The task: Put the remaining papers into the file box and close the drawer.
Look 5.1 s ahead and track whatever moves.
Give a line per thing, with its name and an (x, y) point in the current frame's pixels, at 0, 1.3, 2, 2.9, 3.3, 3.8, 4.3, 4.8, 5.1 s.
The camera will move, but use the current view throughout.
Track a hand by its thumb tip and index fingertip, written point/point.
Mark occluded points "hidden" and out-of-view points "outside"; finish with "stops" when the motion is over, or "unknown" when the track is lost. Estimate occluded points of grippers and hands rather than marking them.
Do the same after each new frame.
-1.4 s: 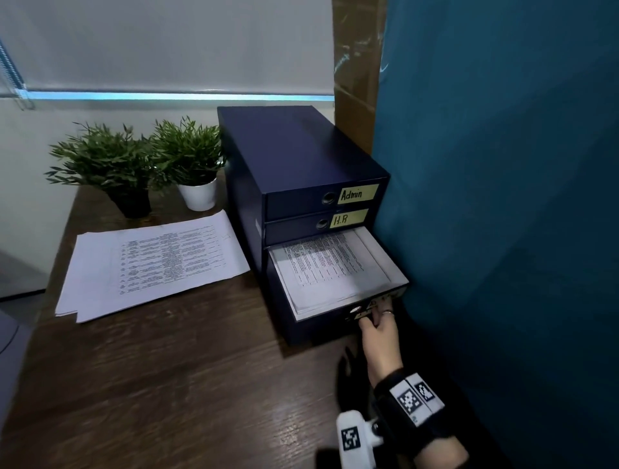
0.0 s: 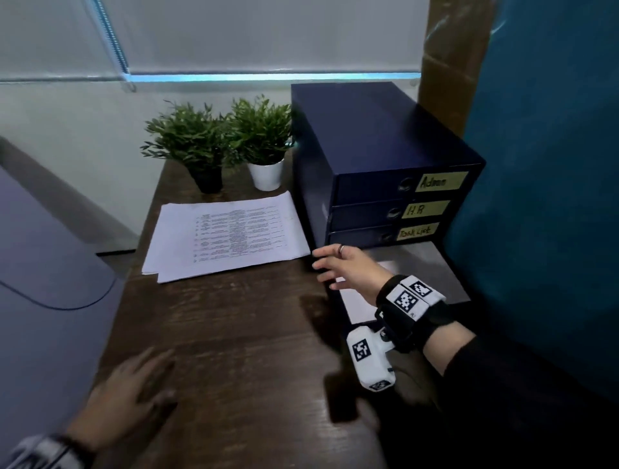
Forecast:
stack of printed papers: (230, 236) (227, 251) (231, 352) (261, 412) (234, 413) (236, 361) (266, 440) outside (271, 443)

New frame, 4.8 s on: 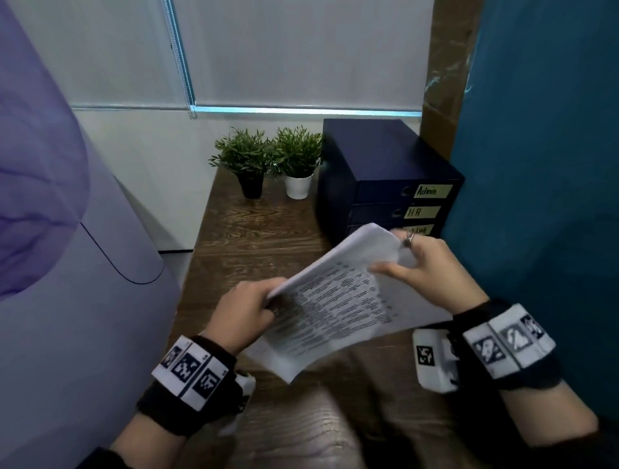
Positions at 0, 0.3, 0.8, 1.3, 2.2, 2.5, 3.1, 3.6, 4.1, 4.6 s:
stack of printed papers: (337, 303) (324, 304) (310, 308) (316, 309) (317, 302) (325, 309) (407, 300) (398, 269) (393, 266) (394, 264)
blue drawer labeled IT: (414, 266) (414, 266) (414, 266) (414, 266) (414, 266) (414, 266) (414, 266) (414, 266) (414, 266) (397, 271)
left hand: (270, 309)/(299, 290) (240, 290)/(231, 279) (257, 329)/(253, 315) (254, 315)/(253, 316) (288, 304)/(280, 288) (297, 324)/(289, 333) (377, 332)/(387, 328) (374, 287)/(365, 278) (333, 318)/(326, 295) (305, 385)/(265, 330)
right hand: (366, 272)/(368, 244) (404, 272)/(398, 256) (381, 326)/(378, 315) (384, 316)/(402, 281) (348, 314)/(350, 299) (352, 358)/(351, 341) (448, 339)/(444, 341) (457, 270)/(458, 270) (433, 272)/(437, 267) (396, 303)/(414, 288)

